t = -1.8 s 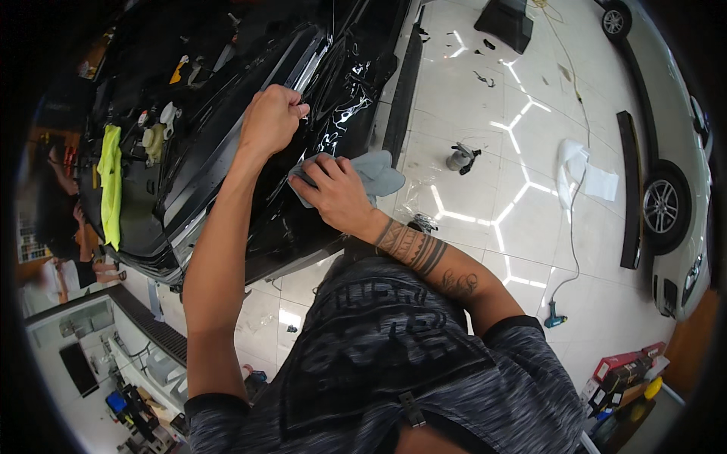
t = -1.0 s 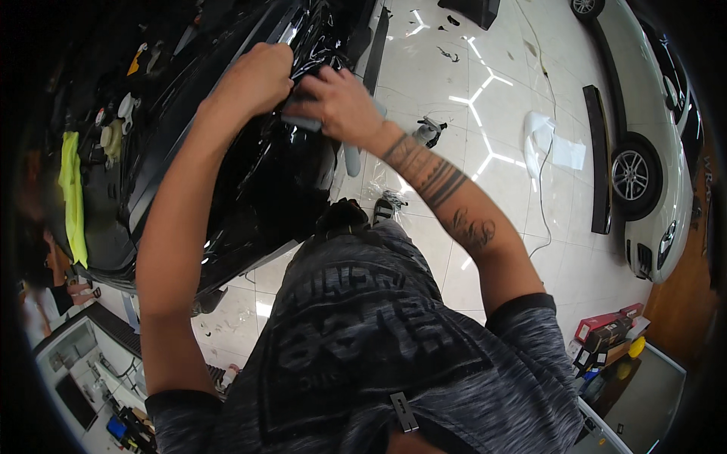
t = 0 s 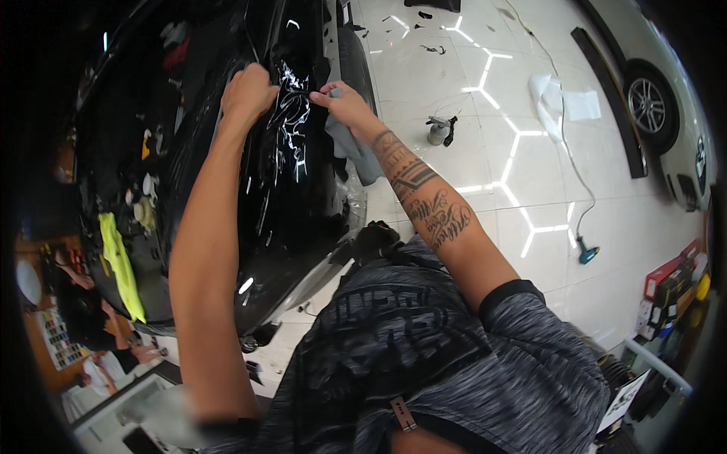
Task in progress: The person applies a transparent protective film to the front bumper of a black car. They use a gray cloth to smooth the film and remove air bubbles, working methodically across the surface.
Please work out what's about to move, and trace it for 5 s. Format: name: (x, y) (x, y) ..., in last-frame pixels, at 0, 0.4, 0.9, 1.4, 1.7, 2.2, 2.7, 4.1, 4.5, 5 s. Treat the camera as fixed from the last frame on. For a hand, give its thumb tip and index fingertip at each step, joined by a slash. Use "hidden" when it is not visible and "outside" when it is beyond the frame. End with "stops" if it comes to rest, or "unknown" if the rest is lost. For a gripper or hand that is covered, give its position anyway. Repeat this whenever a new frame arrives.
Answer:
gray microfiber cloth: (351, 143) (343, 124) (373, 102) (348, 164) (338, 163) (345, 165) (356, 197) (365, 81) (327, 176) (328, 209)
glossy black wrap film sheet: (290, 153) (297, 153) (303, 163) (285, 177) (293, 161) (286, 166) (285, 173) (283, 170) (275, 189) (286, 190)
left hand: (274, 90)/(261, 87) (304, 115)/(303, 113) (332, 133)/(320, 116) (286, 102)/(271, 88) (292, 97)/(283, 90) (286, 86)/(292, 79) (283, 81)/(298, 73) (273, 111)/(267, 61) (270, 110)/(267, 76) (305, 137)/(321, 139)
right hand: (316, 99)/(325, 94) (309, 100)/(307, 64) (351, 102)/(346, 85) (312, 134)/(329, 117) (295, 137)/(315, 114) (299, 135)/(317, 122) (289, 208)/(278, 195) (323, 109)/(305, 100) (298, 159)/(282, 157) (283, 215)/(279, 200)

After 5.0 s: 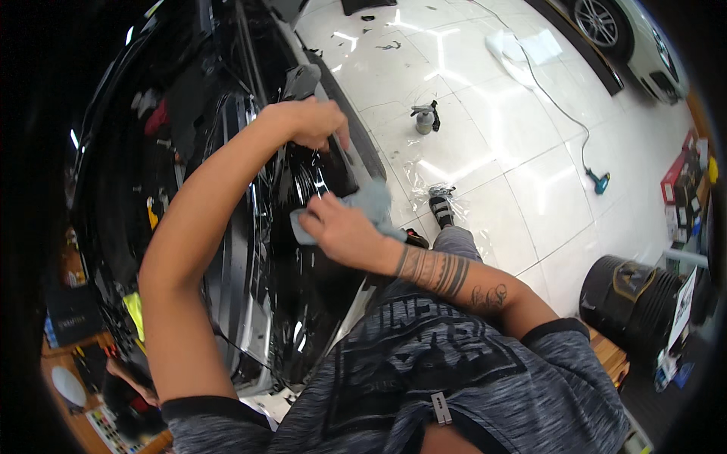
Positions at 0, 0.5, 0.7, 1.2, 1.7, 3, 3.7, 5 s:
gray microfiber cloth: (361, 210) (354, 226) (345, 224) (333, 212) (343, 202) (351, 199) (370, 209) (347, 172)
glossy black wrap film sheet: (309, 210) (301, 189) (299, 189) (304, 181) (304, 173) (298, 185) (300, 202) (313, 213)
left hand: (313, 151)/(328, 149) (307, 163)/(315, 152) (310, 163)/(314, 155) (318, 152)/(321, 145) (320, 144)/(316, 135) (314, 126)/(322, 115) (227, 222)/(221, 202) (281, 233)/(270, 233)
right hand: (318, 231)/(309, 217) (301, 227)/(303, 202) (295, 224)/(299, 199) (294, 182)/(303, 175) (292, 174)/(302, 170) (331, 158)/(334, 162) (334, 187)/(314, 183) (311, 188)/(298, 213)

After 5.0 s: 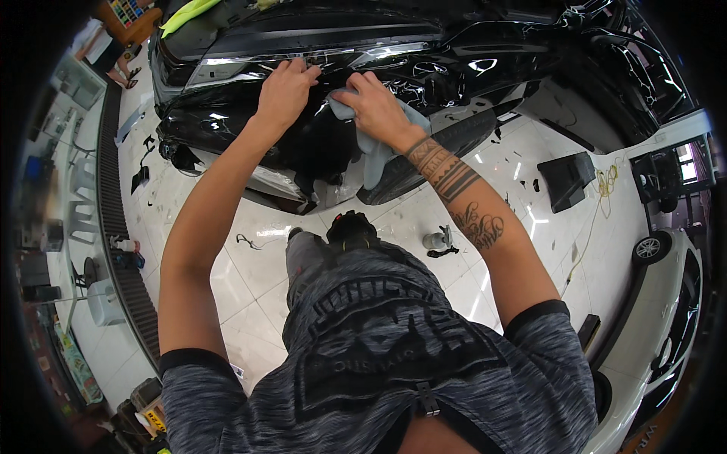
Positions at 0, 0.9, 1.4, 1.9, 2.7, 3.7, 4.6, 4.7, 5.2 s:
gray microfiber cloth: (377, 138) (368, 136) (359, 140) (345, 142) (324, 148) (441, 160) (415, 155) (417, 147) (422, 141)
glossy black wrap film sheet: (335, 108) (309, 108) (315, 108) (300, 109) (282, 118) (315, 116) stops
left hand: (315, 82)/(315, 72) (318, 79)/(318, 68) (294, 82)/(295, 73) (277, 86)/(274, 79) (279, 88)/(280, 81) (274, 169)/(287, 164) (346, 120)/(349, 118) (349, 117)/(349, 115) (347, 107)/(350, 113)
right hand: (359, 106)/(334, 95) (336, 111)/(322, 102) (329, 101)/(326, 96) (317, 106)/(314, 101) (298, 113)/(290, 106) (445, 148)/(442, 135) (439, 128)/(425, 118) (436, 124)/(423, 113) (423, 116)/(416, 104)

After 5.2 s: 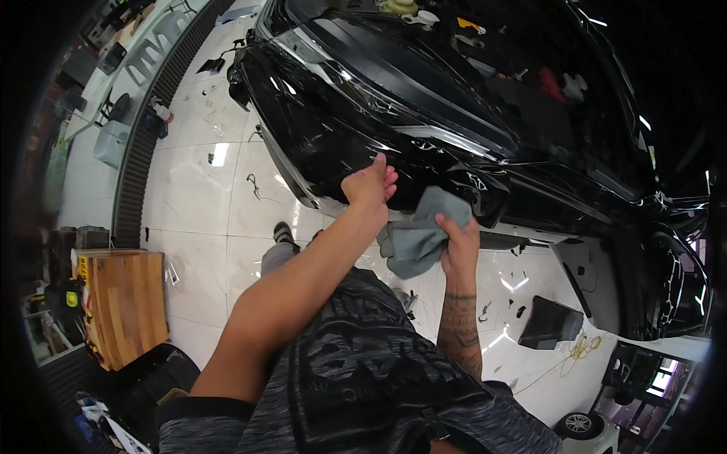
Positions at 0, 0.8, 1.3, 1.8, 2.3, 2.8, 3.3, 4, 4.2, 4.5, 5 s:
gray microfiber cloth: (420, 233) (403, 203) (397, 198) (388, 197) (384, 196) (373, 194) (375, 193) (373, 192) (369, 191) (364, 188) (347, 185)
left hand: (383, 157)/(383, 163) (371, 143)/(372, 143) (365, 140)/(359, 141) (349, 135)/(350, 141) (333, 125)/(337, 131) (323, 116)/(326, 122) (322, 107)/(323, 114) (299, 90)/(299, 96) (290, 94)/(293, 99) stops
right hand: (437, 213)/(442, 196) (385, 148)/(389, 132) (378, 143)/(382, 127) (373, 148)/(374, 141) (374, 149)/(373, 142) (363, 148)/(363, 137) (367, 148)/(367, 137) (363, 150)/(363, 140) (363, 149)/(363, 139) (363, 149)/(365, 136) (348, 145)/(346, 134)

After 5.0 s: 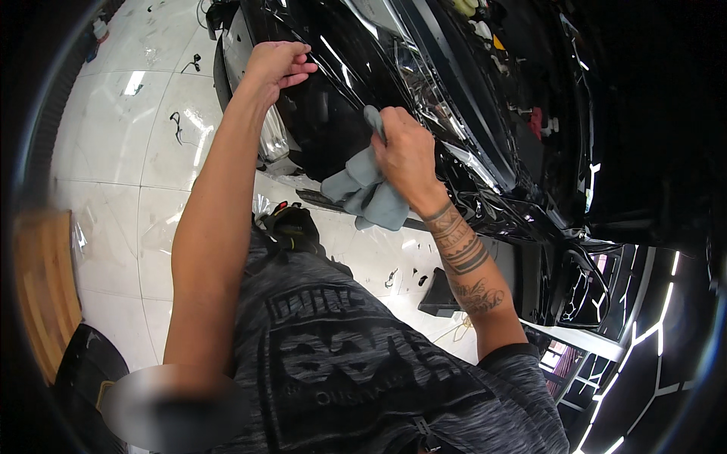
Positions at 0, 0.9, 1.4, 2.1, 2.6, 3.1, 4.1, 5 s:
gray microfiber cloth: (367, 182) (343, 161) (327, 152) (313, 128) (296, 99) (282, 103) (281, 96) (262, 69)
left hand: (310, 46)/(307, 51) (315, 50)/(314, 55) (306, 30)/(302, 36) (288, 24)/(289, 30) (283, 26)/(289, 31) (292, 28)/(293, 34) (285, 19)/(280, 22) (273, 12)/(276, 16)
right hand: (376, 135)/(384, 125) (354, 105)/(362, 97) (342, 101)/(347, 90) (347, 81)/(356, 73) (343, 64)/(354, 61) (310, 58)/(312, 46) (308, 55)/(313, 43) (281, 20)/(285, 12)

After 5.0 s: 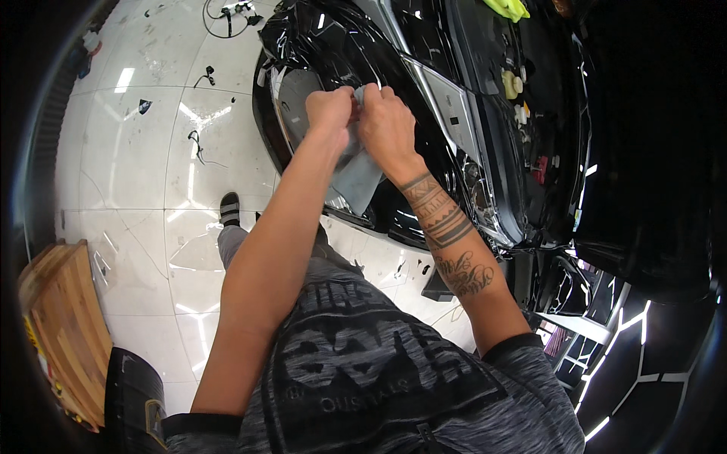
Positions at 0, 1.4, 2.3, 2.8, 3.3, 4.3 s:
gray microfiber cloth: (356, 165) (351, 153) (343, 144) (337, 126) (340, 116) (345, 89)
left hand: (350, 87)/(351, 89) (317, 56)/(309, 63) (313, 58)/(315, 63) (318, 57)/(316, 65) (318, 53)/(323, 61) (319, 49)/(320, 54)
right hand: (368, 109)/(372, 102) (374, 108)/(383, 98) (362, 94)/(368, 85) (355, 77)/(358, 69) (355, 65)/(359, 56) (319, 33)/(320, 24)

